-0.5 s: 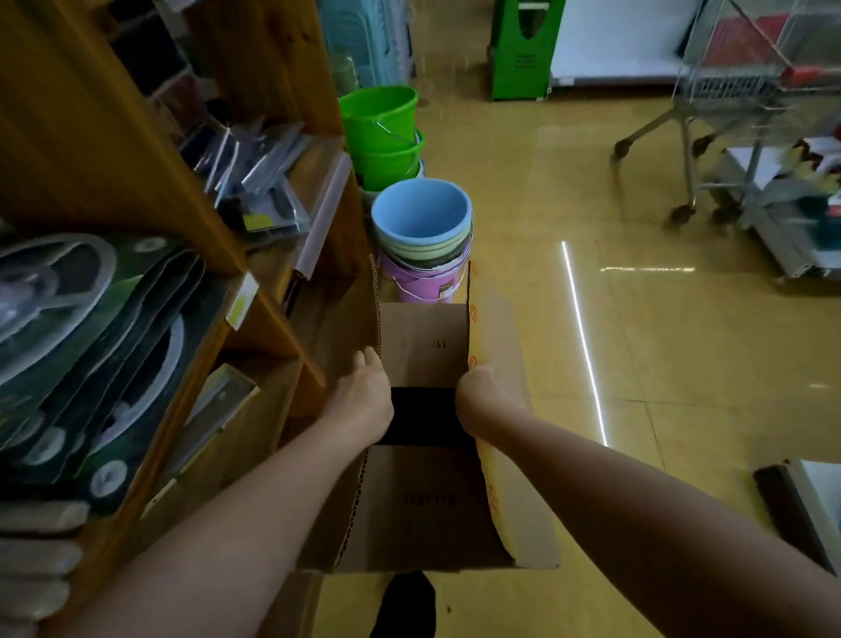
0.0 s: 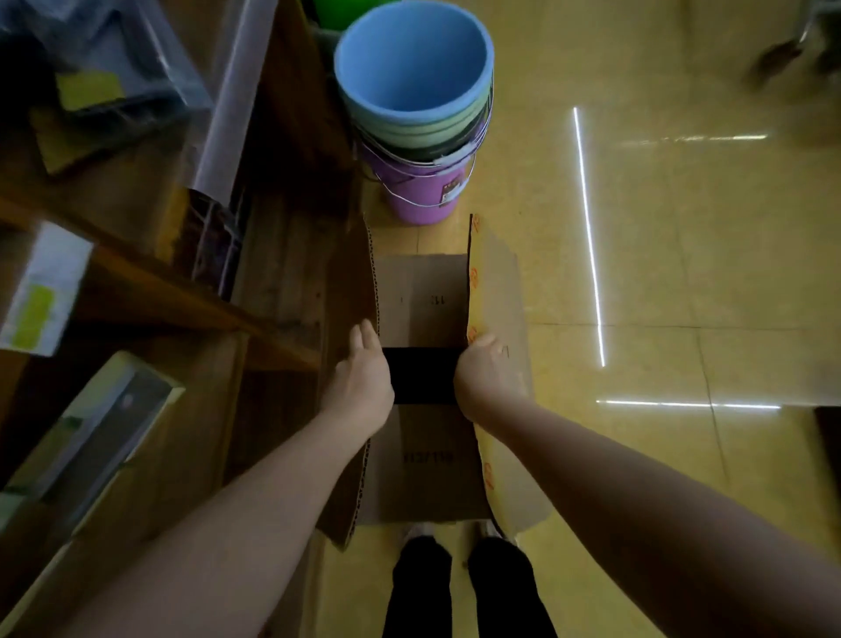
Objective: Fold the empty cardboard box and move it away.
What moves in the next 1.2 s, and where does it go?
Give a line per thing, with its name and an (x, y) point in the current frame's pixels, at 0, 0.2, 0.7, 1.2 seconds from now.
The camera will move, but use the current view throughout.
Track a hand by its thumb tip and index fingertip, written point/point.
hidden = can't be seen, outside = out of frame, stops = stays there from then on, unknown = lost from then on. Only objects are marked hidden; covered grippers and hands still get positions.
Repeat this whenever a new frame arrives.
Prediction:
brown cardboard box: (427, 388) (424, 366) (408, 358) (405, 360)
left hand: (375, 373)/(361, 308) (387, 357)/(375, 307) (383, 359)/(372, 318) (401, 356)/(389, 329)
right hand: (485, 379)/(493, 339) (469, 373)/(478, 334) (439, 361)/(449, 328) (414, 357)/(436, 337)

